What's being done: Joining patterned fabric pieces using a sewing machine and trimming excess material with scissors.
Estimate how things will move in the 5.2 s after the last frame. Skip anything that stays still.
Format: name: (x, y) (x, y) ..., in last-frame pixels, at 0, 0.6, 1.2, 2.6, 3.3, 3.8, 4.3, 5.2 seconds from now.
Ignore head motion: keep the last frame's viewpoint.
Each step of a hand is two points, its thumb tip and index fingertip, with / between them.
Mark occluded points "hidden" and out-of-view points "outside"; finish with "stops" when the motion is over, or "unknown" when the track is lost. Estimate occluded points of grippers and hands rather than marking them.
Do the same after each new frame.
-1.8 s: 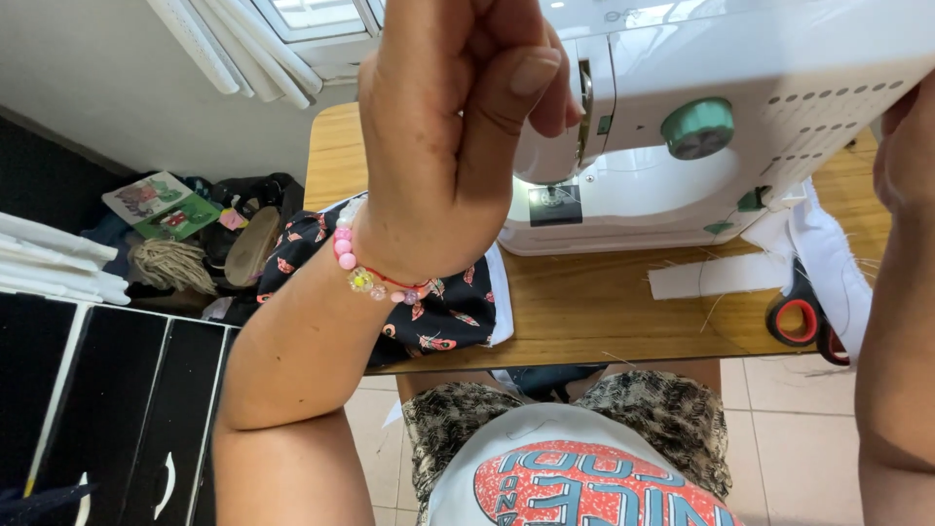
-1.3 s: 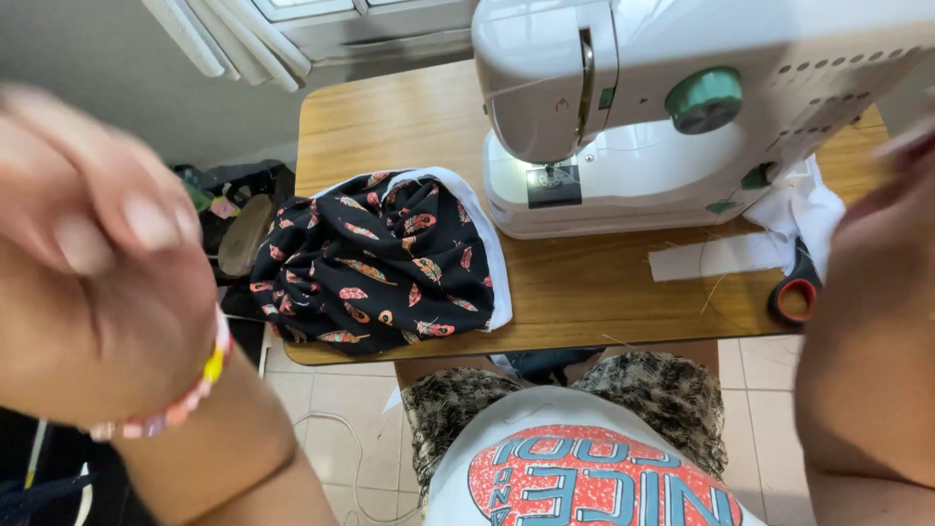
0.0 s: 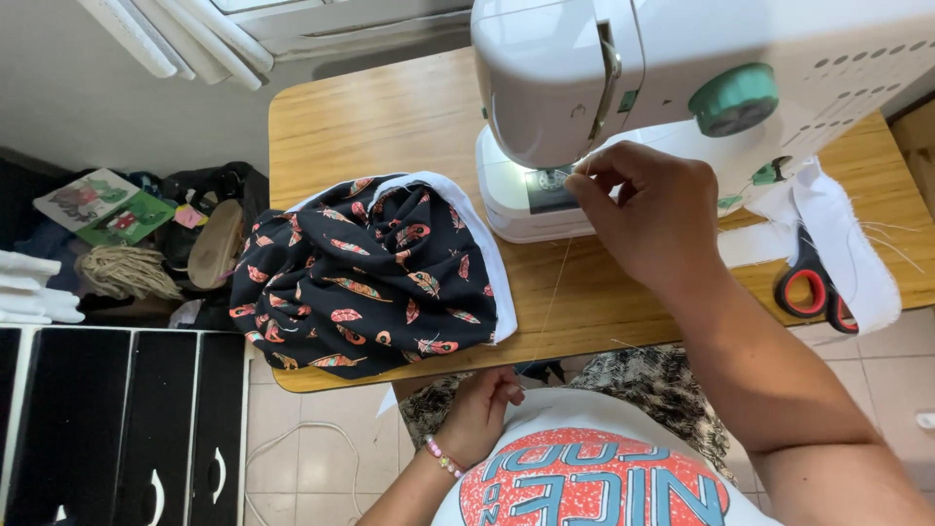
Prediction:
red and black handled scissors: (808, 267) (808, 267) (808, 267) (818, 272) outside (830, 279) (724, 342) (700, 274)
white sewing thread: (561, 270) (556, 273) (537, 264) hidden hidden hidden (521, 297) (564, 282)
left hand: (509, 382)/(515, 393) (511, 391)/(517, 393) (511, 404)/(517, 406) (590, 385)/(587, 390) (570, 375)/(574, 375) (534, 352)/(518, 311) (510, 346)/(514, 337) (570, 356)/(564, 357)
right hand: (575, 175)/(583, 183) (566, 169)/(601, 181) (561, 153)/(606, 157) (795, 339)/(808, 294) outside unknown

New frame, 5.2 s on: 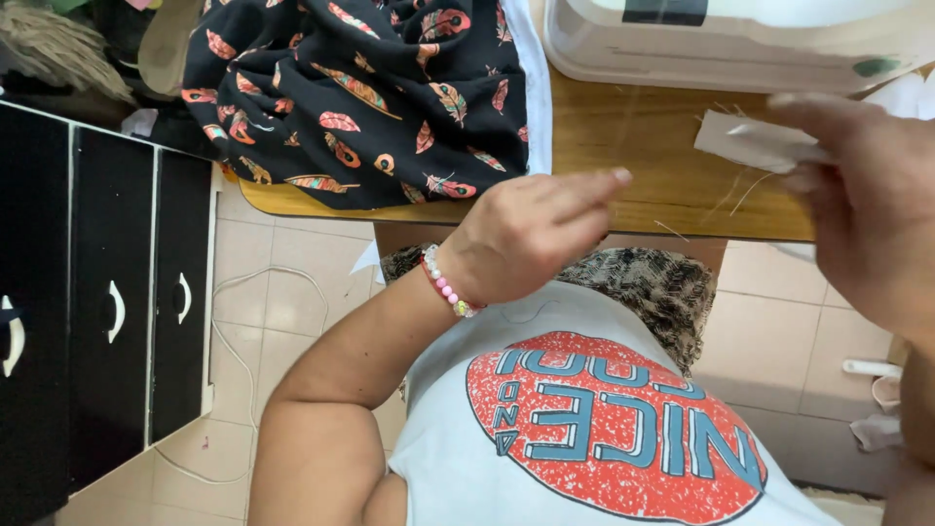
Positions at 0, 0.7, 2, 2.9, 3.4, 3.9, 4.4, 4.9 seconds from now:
red and black handled scissors: (796, 148) outside stops
white sewing thread: (625, 124) (603, 136) (596, 81) (611, 97) (621, 106) (618, 97) (587, 29) (624, 52)
left hand: (604, 219)/(594, 221) (594, 191)/(610, 187) (619, 269)/(556, 237) (355, 35)/outside (662, 160)/(682, 66) (632, 63)/(631, 76) outside/(598, 8) (640, 18)/(638, 35)
right hand: (792, 166)/(777, 101) (717, 145)/(693, 141) (729, 157)/(713, 129) (653, 98)/(657, 112) (672, 127)/(654, 118) (754, 10)/outside outside (668, 52)/(684, 7)

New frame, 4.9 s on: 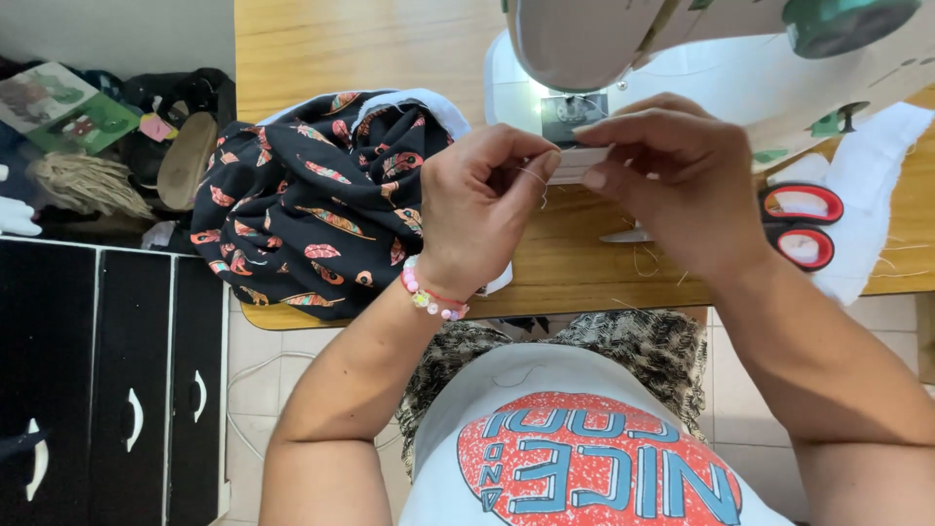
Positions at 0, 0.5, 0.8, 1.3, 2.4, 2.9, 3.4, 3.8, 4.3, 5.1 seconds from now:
white sewing thread: (544, 175) (567, 163) (562, 162) (569, 182) (577, 125) (576, 123) (573, 120) (575, 116) (572, 117) (577, 97)
left hand: (549, 153)/(550, 165) (396, 172)/(423, 122) (261, 135)/(281, 30) (579, 184)/(574, 140) (565, 137)/(570, 131) (561, 133)/(568, 123) (561, 135)/(572, 129) (559, 134)/(570, 126) (560, 134)/(569, 128) (565, 128)/(576, 89)
right hand: (582, 168)/(585, 136) (602, 153)/(597, 157) (606, 146)/(600, 150) (600, 152)/(595, 159) (591, 170)/(589, 133) (591, 175)/(590, 134) (581, 182)/(583, 132) (583, 190)/(582, 129) (580, 188)/(580, 133) (635, 143)/(582, 93)

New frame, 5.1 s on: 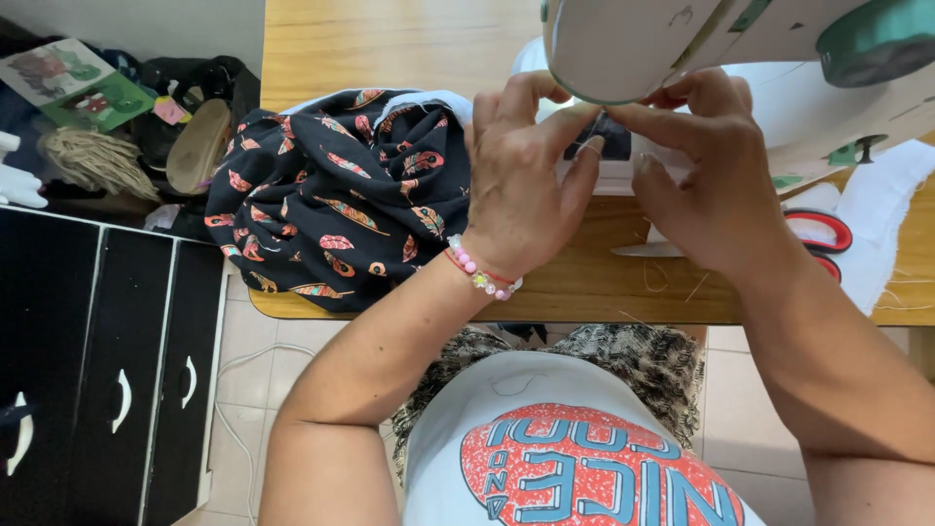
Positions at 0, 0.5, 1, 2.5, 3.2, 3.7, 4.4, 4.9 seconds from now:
left hand: (589, 140)/(604, 103) (590, 141)/(597, 109) (584, 140)/(596, 108) (585, 136)/(596, 114) (585, 147)/(585, 114) (471, 73)/(487, 42) (594, 79)/(567, 78) (582, 85)/(557, 97)
right hand: (656, 160)/(609, 108) (656, 158)/(601, 103) (653, 156)/(603, 102) (646, 151)/(603, 98) (650, 122)/(678, 136) (644, 123)/(670, 126) (650, 129)/(686, 127) (649, 129)/(679, 126)

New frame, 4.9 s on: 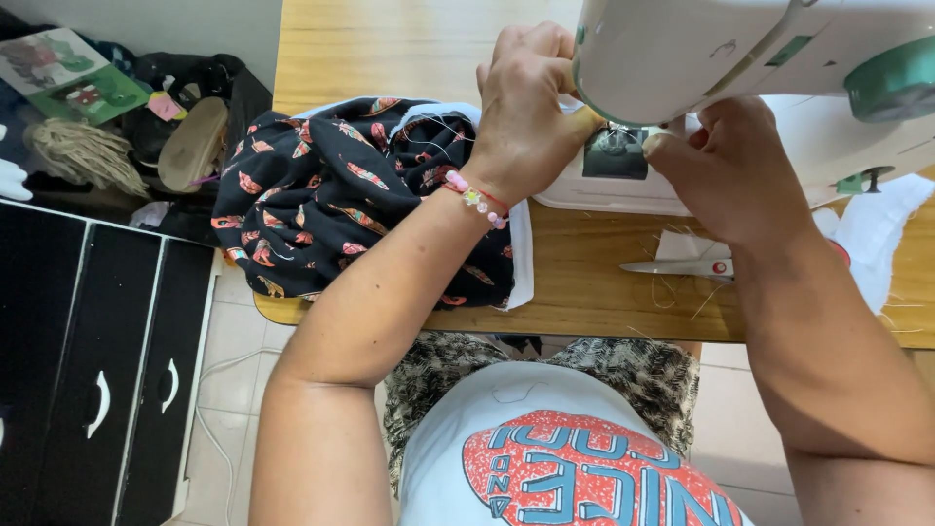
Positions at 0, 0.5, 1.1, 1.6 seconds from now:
left hand: (602, 108)/(578, 118) (619, 103)/(595, 109) (609, 104)/(588, 108) (607, 99)/(583, 119)
right hand: (668, 153)/(700, 153) (671, 150)/(719, 154) stops

